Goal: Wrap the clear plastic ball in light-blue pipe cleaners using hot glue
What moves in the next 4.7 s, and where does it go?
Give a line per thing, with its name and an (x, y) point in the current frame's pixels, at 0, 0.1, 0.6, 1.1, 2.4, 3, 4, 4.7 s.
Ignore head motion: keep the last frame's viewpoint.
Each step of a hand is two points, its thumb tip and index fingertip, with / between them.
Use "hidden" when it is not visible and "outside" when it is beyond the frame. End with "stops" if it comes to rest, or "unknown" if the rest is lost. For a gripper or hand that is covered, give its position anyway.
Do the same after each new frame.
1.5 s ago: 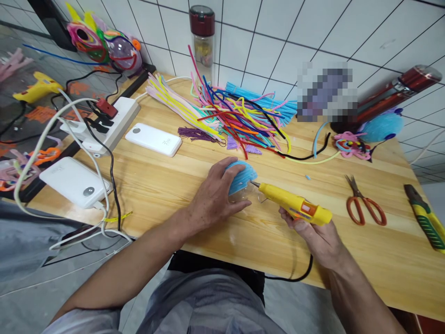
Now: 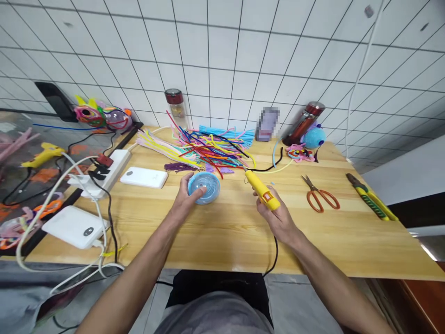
yellow hot glue gun with black cord: (263, 191) (259, 189) (257, 184) (251, 186) (248, 176) (250, 178) (244, 181) (252, 181)
left hand: (204, 186)/(194, 174) (206, 186)/(198, 176) (196, 178)/(191, 171) (181, 176)/(178, 170) (195, 178)/(195, 176) (192, 178)/(195, 177) (190, 177)/(194, 177) (185, 178)/(191, 178)
right hand: (257, 203)/(254, 199) (254, 201)/(253, 195) (251, 197)/(254, 188) (245, 202)/(250, 184) (245, 190)/(257, 170) (250, 191)/(256, 177) (246, 198)/(247, 180) (250, 193)/(254, 181)

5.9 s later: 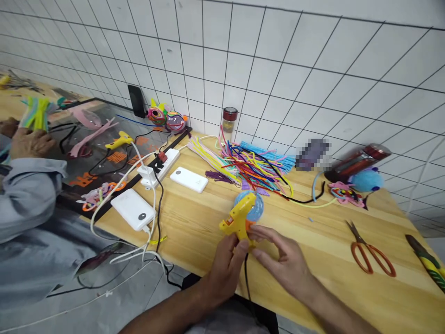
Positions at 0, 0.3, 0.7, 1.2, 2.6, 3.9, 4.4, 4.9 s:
yellow hot glue gun with black cord: (239, 216) (201, 215) (203, 214) (203, 215) (216, 203) (245, 222) (242, 216) (245, 216)
left hand: (244, 238)/(249, 241) (220, 221)/(222, 222) (220, 220)/(219, 220) (222, 220)/(221, 221) (229, 216)/(225, 209) (246, 241)/(250, 232) (254, 246)/(250, 238) (256, 248)/(253, 243)
right hand: (255, 243)/(251, 225) (275, 161)/(275, 154) (266, 162)/(265, 159) (266, 156)/(269, 148) (250, 233)/(245, 228) (247, 238)/(245, 223) (248, 235)/(249, 219) (251, 234)/(250, 226)

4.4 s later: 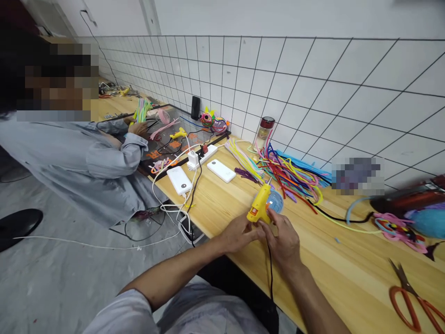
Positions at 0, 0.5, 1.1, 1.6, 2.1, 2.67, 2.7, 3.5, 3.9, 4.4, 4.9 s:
yellow hot glue gun with black cord: (260, 204) (263, 205) (284, 205) (288, 206) (265, 200) (274, 199) (274, 199) (288, 202) (284, 207) (279, 203) (279, 202)
left hand: (266, 231)/(264, 228) (268, 235)/(266, 234) (270, 250)/(265, 243) (268, 250)/(267, 245) (264, 238)/(264, 242) (266, 239)/(266, 236) (266, 238)/(266, 236) (283, 227)/(278, 228) (282, 226)/(280, 223) (281, 224)/(278, 223) (278, 221)/(276, 217)
right hand: (263, 222)/(266, 205) (265, 222)/(266, 215) (275, 218)/(282, 213) (279, 218)/(284, 213) (266, 217)/(269, 212) (272, 217)/(276, 213) (272, 217)/(277, 213) (279, 219)/(284, 214) (275, 222)/(280, 218) (271, 221)/(276, 217) (269, 221)/(273, 212)

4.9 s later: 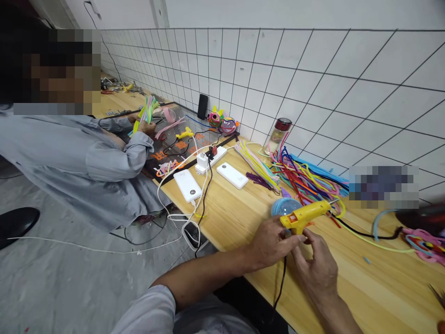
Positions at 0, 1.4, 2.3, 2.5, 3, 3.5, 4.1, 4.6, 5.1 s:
yellow hot glue gun with black cord: (305, 216) (356, 206) (350, 216) (349, 216) (342, 216) (344, 215) (341, 215) (345, 215) (341, 214)
left hand: (305, 239)/(301, 233) (272, 188)/(271, 186) (268, 179)/(276, 182) (269, 180)/(277, 184) (270, 181)/(279, 186) (268, 180)/(275, 183) (261, 176)/(263, 174) (339, 274)/(308, 264) (336, 271)/(308, 265)
right hand: (294, 239)/(299, 228) (336, 223)/(338, 226) (329, 233)/(331, 232) (328, 232)/(330, 233) (325, 231)/(327, 232) stops

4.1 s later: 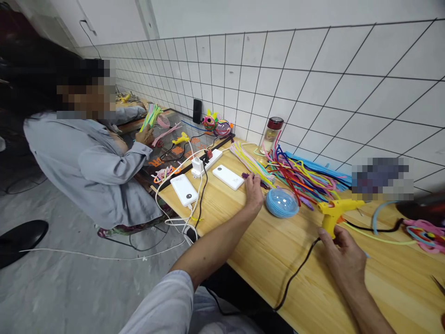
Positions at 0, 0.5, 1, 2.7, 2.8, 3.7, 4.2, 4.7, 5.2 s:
yellow hot glue gun with black cord: (337, 210) (340, 209) (336, 209) (330, 210) (330, 208) (325, 205) (323, 203) (319, 205) (323, 211)
left hand: (256, 175)/(258, 173) (334, 269)/(305, 261) (332, 267)/(305, 262) (248, 299)/(246, 306) unknown
right hand: (320, 228)/(322, 226) (321, 226)/(324, 228) (320, 225)/(322, 227) (317, 224)/(318, 227) (317, 223)/(318, 227) (311, 224)/(313, 225) (312, 220)/(312, 220) (310, 225)/(310, 223) (421, 295)/(420, 284)

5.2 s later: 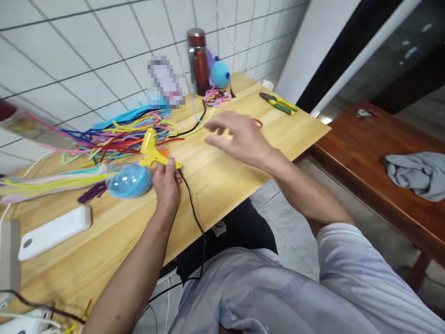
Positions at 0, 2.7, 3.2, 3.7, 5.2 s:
yellow hot glue gun with black cord: (152, 151) (146, 155) (155, 158) (164, 151) (167, 153)
long translucent white glue stick: hidden hidden (14, 181) hidden (151, 152)
left hand: (173, 158)/(173, 167) (167, 160)/(173, 168) (178, 162)/(174, 168) (178, 162)/(168, 167) (185, 159)/(171, 159)

